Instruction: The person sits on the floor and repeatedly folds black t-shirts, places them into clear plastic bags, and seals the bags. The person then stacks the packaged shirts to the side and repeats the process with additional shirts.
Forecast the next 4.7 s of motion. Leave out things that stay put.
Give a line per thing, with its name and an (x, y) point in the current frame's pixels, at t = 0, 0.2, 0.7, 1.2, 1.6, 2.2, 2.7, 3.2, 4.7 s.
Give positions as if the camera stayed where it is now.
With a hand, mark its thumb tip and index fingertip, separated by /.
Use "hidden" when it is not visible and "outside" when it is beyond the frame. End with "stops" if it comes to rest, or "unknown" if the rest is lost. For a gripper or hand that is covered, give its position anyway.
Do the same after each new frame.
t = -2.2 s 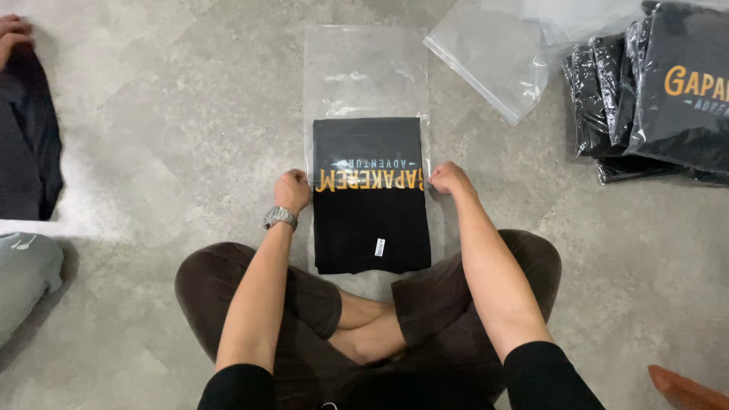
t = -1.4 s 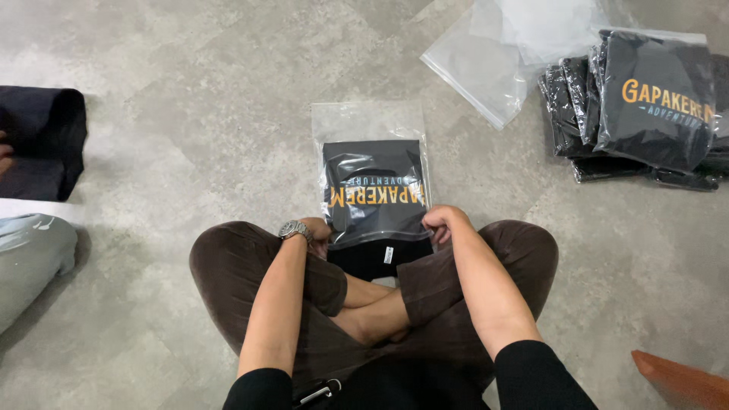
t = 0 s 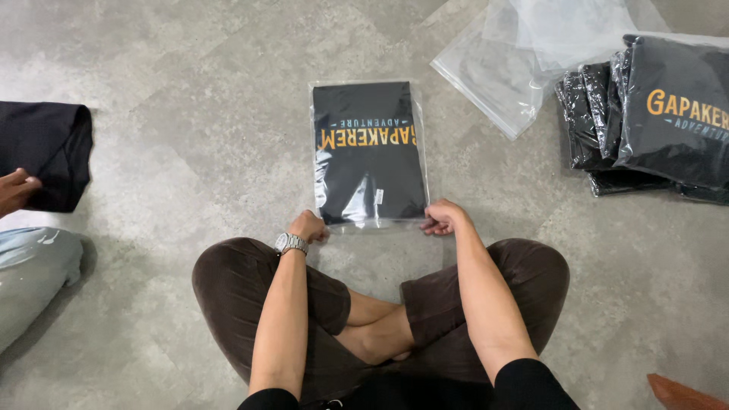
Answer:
folded black printed t-shirt: (368, 153) (369, 134) (362, 132) (356, 136) (356, 136) (356, 136) (356, 136) (356, 136) (351, 139)
clear plastic zip bag: (368, 156) (369, 136) (364, 138) (358, 143) (357, 143) (358, 142) (354, 139) (354, 142) (349, 144)
left hand: (319, 228)/(324, 237) (320, 209)/(317, 204) (356, 217)/(360, 195) (374, 241)/(380, 214) (390, 230)/(394, 209) (386, 231)/(391, 211) (347, 232)/(350, 211) (370, 240)/(375, 213) (333, 229)/(326, 210)
right hand: (426, 217)/(425, 219) (432, 193)/(430, 191) (389, 212)/(399, 187) (403, 241)/(409, 214) (400, 245)/(402, 211) (397, 233)/(394, 212) (393, 238)/(396, 213) (386, 234)/(382, 212) (381, 229)/(385, 203)

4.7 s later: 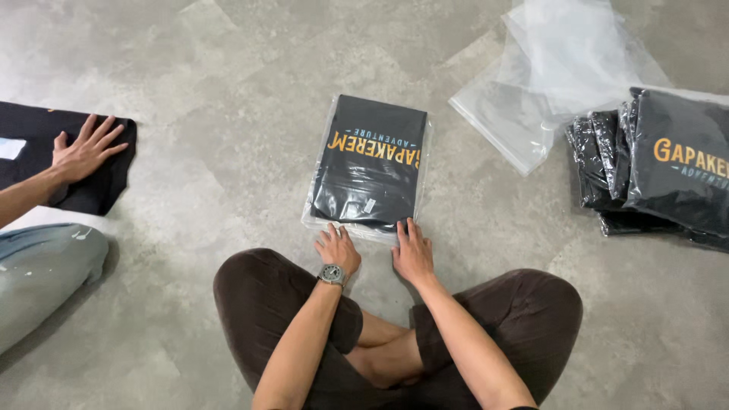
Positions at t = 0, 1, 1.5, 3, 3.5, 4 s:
folded black printed t-shirt: (369, 163) (354, 215) (363, 193) (518, 145) (715, 168) (720, 165)
clear plastic zip bag: (368, 167) (351, 210) (362, 189) (523, 140) (717, 166) (721, 163)
left hand: (347, 247)/(341, 228) (356, 244)/(345, 221) (330, 239)/(308, 217) (484, 148)/(482, 112) (667, 218)/(647, 165) (457, 230)/(444, 185)
right hand: (394, 250)/(398, 225) (398, 246)/(413, 227) (414, 241)/(422, 231) (615, 149)/(606, 129) outside (662, 157)/(681, 148)

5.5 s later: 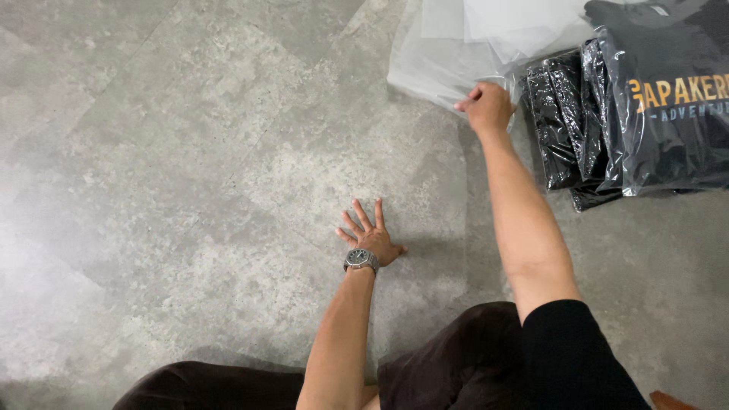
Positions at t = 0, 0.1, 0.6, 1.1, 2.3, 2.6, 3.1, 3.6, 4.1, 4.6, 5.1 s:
clear plastic zip bag: (456, 51) (460, 52) (389, 140) (329, 226) (333, 202) (333, 202) (327, 203) (312, 200) (299, 206) (301, 208) (307, 217)
left hand: (406, 251)/(374, 200) (405, 251)/(375, 200) (348, 249)/(324, 223) (319, 312)/(320, 289) (340, 339)/(295, 287) (340, 337)/(295, 284) (338, 340)/(293, 287) (316, 313)/(320, 289) (309, 290)/(314, 285) (314, 290)/(316, 287) (307, 294)/(308, 294)
right hand: (457, 104)/(464, 101) (463, 91)/(468, 89) (370, 211)/(366, 216) (333, 309)/(335, 276) (426, 184)/(447, 164) (449, 164)/(472, 151) (355, 247)/(366, 214) (345, 307)/(360, 272) (336, 326)/(337, 301) (326, 339)/(328, 305) (326, 337)/(332, 302)

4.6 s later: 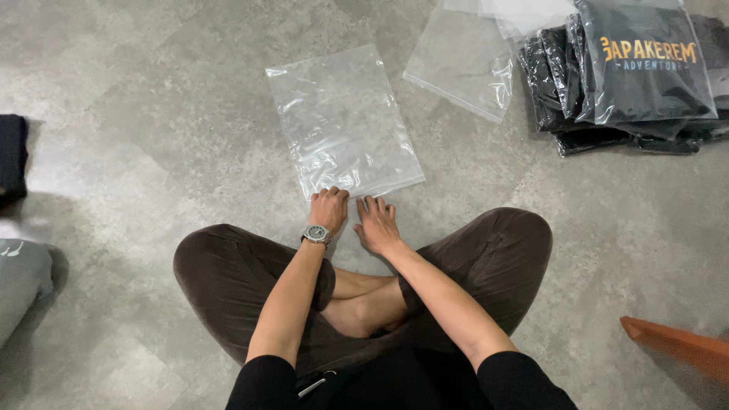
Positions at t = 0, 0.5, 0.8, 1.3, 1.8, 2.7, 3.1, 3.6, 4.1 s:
clear plastic zip bag: (344, 123) (353, 121) (353, 127) (358, 124) (362, 125) (359, 140) (359, 147) (360, 151) (347, 131)
left hand: (346, 197)/(346, 197) (348, 178)/(349, 177) (336, 161)/(337, 160) (354, 184)/(355, 178) (343, 216)/(339, 193) (340, 209)/(323, 188) (331, 212)/(326, 187) (358, 236)/(360, 206) (351, 234)/(331, 197)
right hand: (356, 227)/(359, 201) (357, 223)/(363, 199) (364, 206)/(380, 185) (382, 189)/(380, 190) (399, 174)/(416, 161) (423, 181)/(432, 174) (387, 175)/(406, 160) (373, 179)/(398, 146) (382, 197)/(395, 176)

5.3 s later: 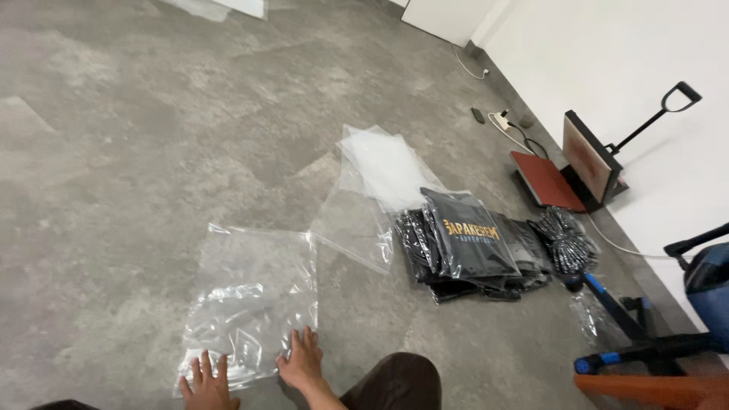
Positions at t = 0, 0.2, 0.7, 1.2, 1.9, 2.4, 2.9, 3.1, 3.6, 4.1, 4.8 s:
clear plastic zip bag: (255, 303) (255, 303) (255, 303) (255, 303) (255, 303) (255, 303) (255, 303) (255, 303) (255, 303) (255, 303) (289, 258)
folded black printed t-shirt: outside outside outside outside outside (26, 282) outside outside (4, 297) (270, 344) (306, 334)
left hand: (247, 404)/(229, 356) (253, 399)/(234, 355) (247, 388)/(234, 350) (167, 337)/(160, 325) (59, 296)/(59, 283) (134, 327)/(141, 329) (1, 389)/(6, 383) (10, 385)/outside (82, 347)/(61, 327) (237, 373)/(207, 365) (277, 286)/(257, 279)
right hand: (286, 356)/(300, 332) (289, 353)/(303, 327) (292, 328)/(308, 304) (276, 340)/(282, 316) (281, 342)/(278, 323) (244, 340)/(240, 321) (128, 304)/(116, 281) (111, 325)/(104, 295) (175, 296)/(176, 287) (324, 366)/(332, 337) (318, 326)/(321, 325)

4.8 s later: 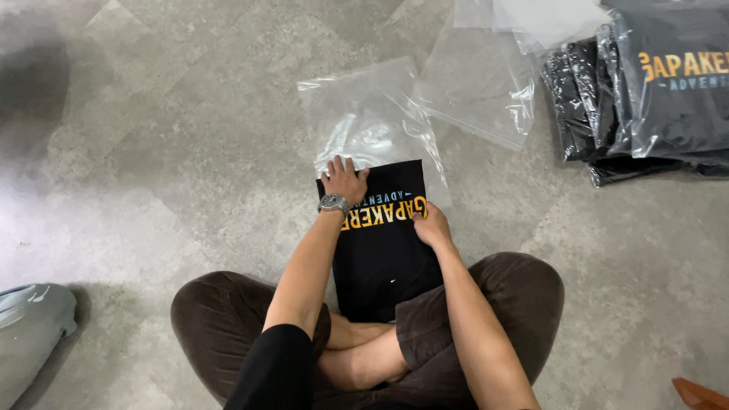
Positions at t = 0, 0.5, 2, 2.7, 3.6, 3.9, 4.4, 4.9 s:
clear plastic zip bag: (371, 139) (306, 121) (312, 100) (338, 104) (314, 94) (311, 94) (303, 101) (280, 112)
folded black printed t-shirt: (382, 239) (377, 238) (376, 235) (368, 235) (366, 226) (372, 228) (366, 226) (364, 223)
left hand: (365, 169)/(346, 159) (315, 182)/(311, 177) (331, 162)/(335, 159) (347, 170)/(354, 166) (295, 178)/(291, 171) (294, 178)/(292, 176) (298, 183)/(295, 183) (302, 195)/(295, 193)
right hand: (412, 212)/(417, 210) (412, 190)/(422, 187) (381, 181)/(383, 171) (386, 170)/(388, 171) (355, 175)/(359, 172) (300, 201)/(309, 188) (306, 192)/(306, 187) (360, 158)/(357, 156)

